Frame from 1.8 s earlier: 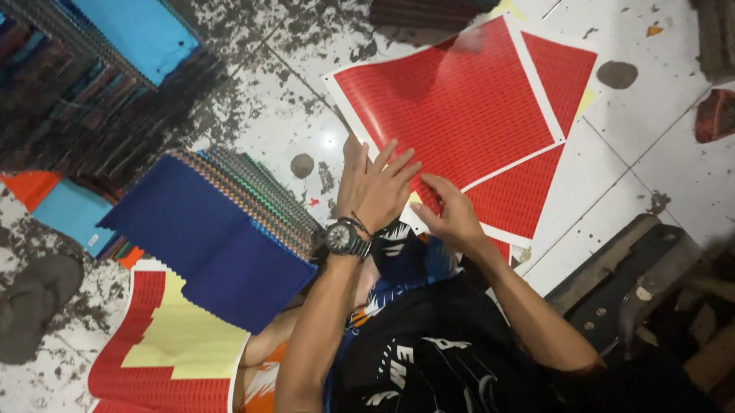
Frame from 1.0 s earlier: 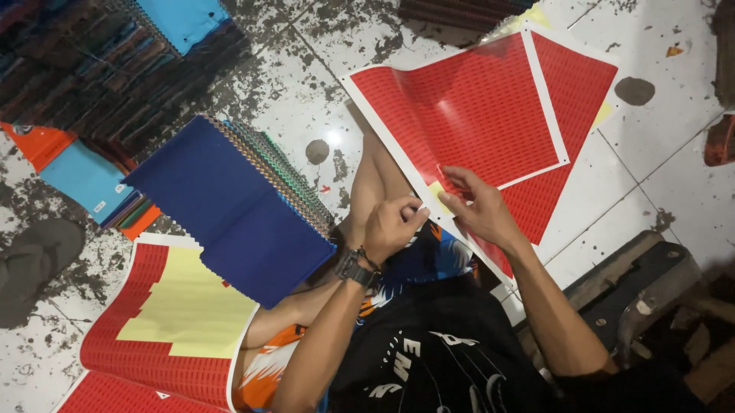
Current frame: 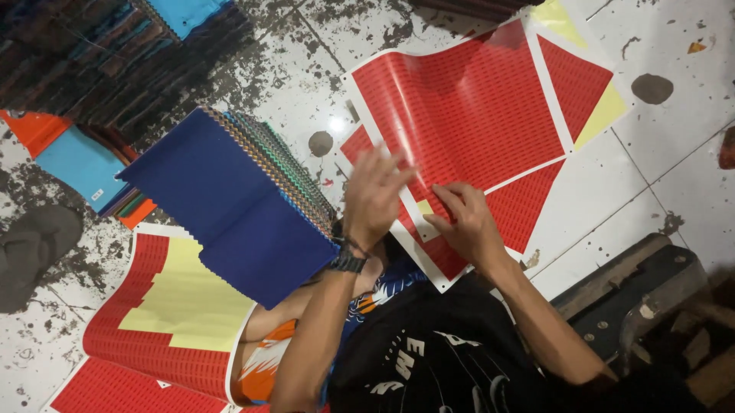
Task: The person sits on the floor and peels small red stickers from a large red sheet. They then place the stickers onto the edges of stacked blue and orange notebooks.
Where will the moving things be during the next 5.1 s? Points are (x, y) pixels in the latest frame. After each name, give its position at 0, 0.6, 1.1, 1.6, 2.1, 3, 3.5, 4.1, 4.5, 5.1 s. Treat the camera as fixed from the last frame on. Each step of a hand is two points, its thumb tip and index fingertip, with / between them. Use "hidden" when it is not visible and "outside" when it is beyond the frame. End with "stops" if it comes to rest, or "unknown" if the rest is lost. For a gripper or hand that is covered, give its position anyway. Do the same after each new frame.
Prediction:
large red sticker sheet: (459, 115) (462, 120) (464, 126) (464, 128) (466, 128) (468, 129) (467, 128) (468, 126) stops
left hand: (393, 176)/(416, 166) (421, 209)/(439, 176) (430, 219)/(438, 185) (432, 218)/(440, 184) (431, 215)/(426, 192) (431, 210)/(409, 174) (422, 213)/(412, 170) (413, 199)/(388, 162) (419, 212)/(409, 162) (422, 212)/(411, 160)
right hand: (424, 217)/(432, 188) (427, 219)/(440, 195) (437, 221)/(450, 204) (433, 215)/(441, 208) (436, 210)/(442, 206) (433, 218)/(435, 202) (423, 204)/(429, 202) (418, 198)/(433, 188) (424, 198)/(434, 187) (424, 194)/(432, 189)

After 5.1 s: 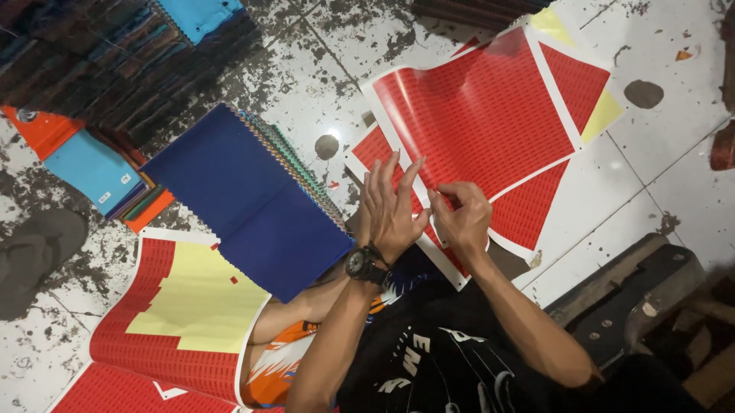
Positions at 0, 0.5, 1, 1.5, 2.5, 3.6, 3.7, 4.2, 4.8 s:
large red sticker sheet: (473, 122) (477, 120) (475, 120) (479, 116) (490, 127) stops
fabric swatch book with navy page: (249, 201) (249, 201) (249, 201) (249, 201) (249, 201) (249, 201) (249, 201) (266, 207) (276, 198)
small red sticker: hidden hidden hidden hidden hidden (166, 247) (173, 235) (165, 170) (171, 161)
left hand: (428, 211)/(419, 159) (438, 200)/(400, 155) (421, 193)/(423, 151) (396, 172)/(361, 145) (373, 159)/(364, 131) (94, 268)/(169, 250) (109, 252)/(176, 237) (152, 216)/(158, 196) (167, 200)/(172, 175)
right hand: (430, 194)/(438, 188) (438, 202)/(436, 192) (426, 188)/(434, 182) (427, 204)/(428, 211) (434, 215)/(440, 209) (188, 233)/(187, 232) (195, 225)/(196, 223) (182, 171)/(185, 171) (204, 149)/(171, 131)

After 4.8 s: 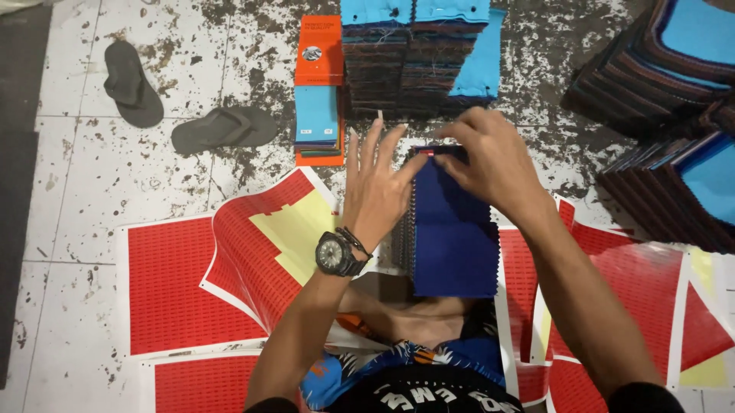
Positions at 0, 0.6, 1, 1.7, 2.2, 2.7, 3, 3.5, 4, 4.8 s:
small red sticker: hidden (417, 163) (431, 155) (430, 151) hidden hidden hidden hidden hidden hidden
small red sticker: hidden hidden hidden hidden hidden hidden hidden hidden (426, 173) (427, 150)
left hand: (406, 171)/(423, 161) (394, 167)/(411, 132) (391, 166)/(412, 137) (400, 163)/(422, 157) (385, 169)/(401, 127) (389, 164)/(412, 142) (401, 165)/(421, 159) (386, 162)/(414, 150) (400, 166)/(411, 136) (409, 159)/(421, 157)
right hand: (444, 161)/(441, 137) (434, 175)/(430, 163) (440, 162)/(437, 163) (443, 153)/(444, 143) (433, 201)/(430, 183) (442, 164)/(440, 163) (433, 161)/(433, 159) (446, 147)/(450, 154) (436, 182)/(433, 178) (441, 161)/(446, 161)

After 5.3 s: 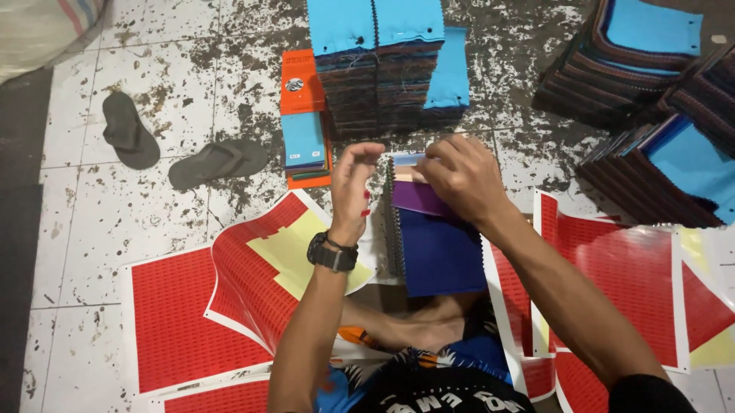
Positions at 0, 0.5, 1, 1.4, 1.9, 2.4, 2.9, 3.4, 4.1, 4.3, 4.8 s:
small red sticker: (366, 195) (397, 193) (406, 180) (404, 170) (403, 165) (403, 162) hidden hidden hidden hidden hidden
small red sticker: (365, 213) hidden hidden hidden hidden hidden hidden (399, 201) (405, 164) stops
left hand: (369, 167)/(379, 148) (396, 142)/(409, 124) (395, 164)/(396, 159) (399, 174)/(393, 174) (384, 178)/(393, 170) (393, 179)/(401, 167) (366, 162)/(376, 150) (394, 134)/(421, 115) (380, 176)/(391, 169) (392, 173)/(398, 169) (381, 176)/(393, 168)
right hand: (420, 162)/(424, 167) (402, 202)/(397, 196) (414, 185)/(414, 185) (411, 175)/(415, 176) (414, 169)/(416, 168) (422, 167)/(425, 158) (426, 172)/(433, 177) (406, 205)/(399, 196) (410, 168)/(412, 170) (413, 172)/(412, 171) (425, 171)/(430, 165)

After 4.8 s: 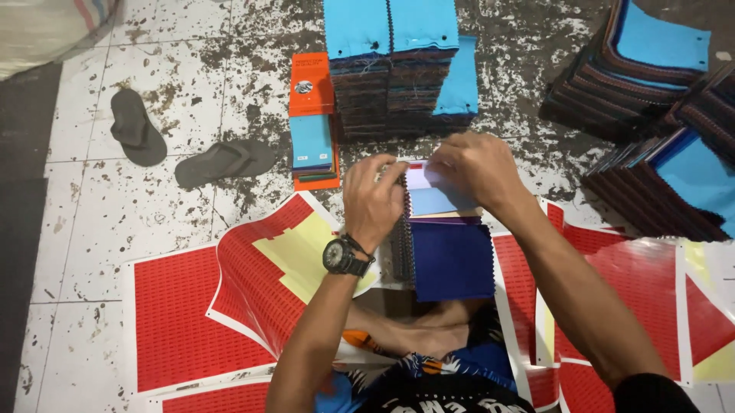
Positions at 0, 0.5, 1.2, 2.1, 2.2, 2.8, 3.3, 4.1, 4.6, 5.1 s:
large red sticker sheet: (616, 298) (616, 298) (616, 298) (616, 280) (614, 280) (618, 276) (613, 278) (621, 275) stops
fabric swatch book with navy page: (448, 229) (448, 226) (442, 215) stops
left hand: (390, 177)/(403, 169) (400, 187)/(419, 188) (462, 223)/(470, 216) (539, 310)/(558, 282) (538, 311)/(555, 284) (551, 298)/(542, 296) (527, 303)/(540, 286) (544, 293)/(565, 279) (545, 294)/(573, 274) (556, 309)/(575, 282)
right hand: (434, 172)/(439, 167) (446, 215)/(441, 202) (535, 197)/(531, 178) (536, 299)/(545, 296) (536, 299)/(544, 297) (547, 304)/(556, 293) (534, 296)/(539, 294) (538, 296)/(551, 291) (543, 294)/(552, 293) (540, 298)/(546, 297)

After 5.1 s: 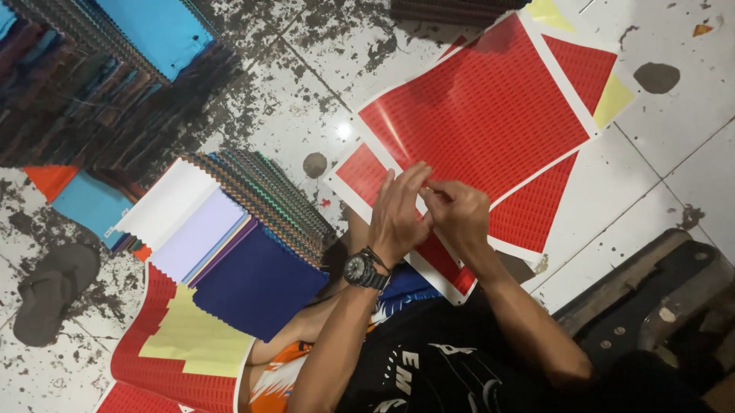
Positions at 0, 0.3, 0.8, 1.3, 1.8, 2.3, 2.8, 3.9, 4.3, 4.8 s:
left hand: (436, 199)/(431, 167) (429, 207)/(425, 168) (429, 207)/(422, 169) (423, 203)/(423, 167) (431, 201)/(424, 167) (429, 195)/(421, 167) (428, 201)/(401, 161) (422, 195)/(405, 155) (417, 193)/(398, 155) (403, 184)/(365, 158)
right hand: (422, 192)/(427, 187) (418, 193)/(427, 181) (420, 190)/(424, 188) (422, 193)/(425, 189) (419, 189)/(425, 184) (424, 187)/(427, 187) (433, 185)/(437, 181) (417, 186)/(426, 176) (412, 190)/(419, 187) (420, 195)/(418, 169)

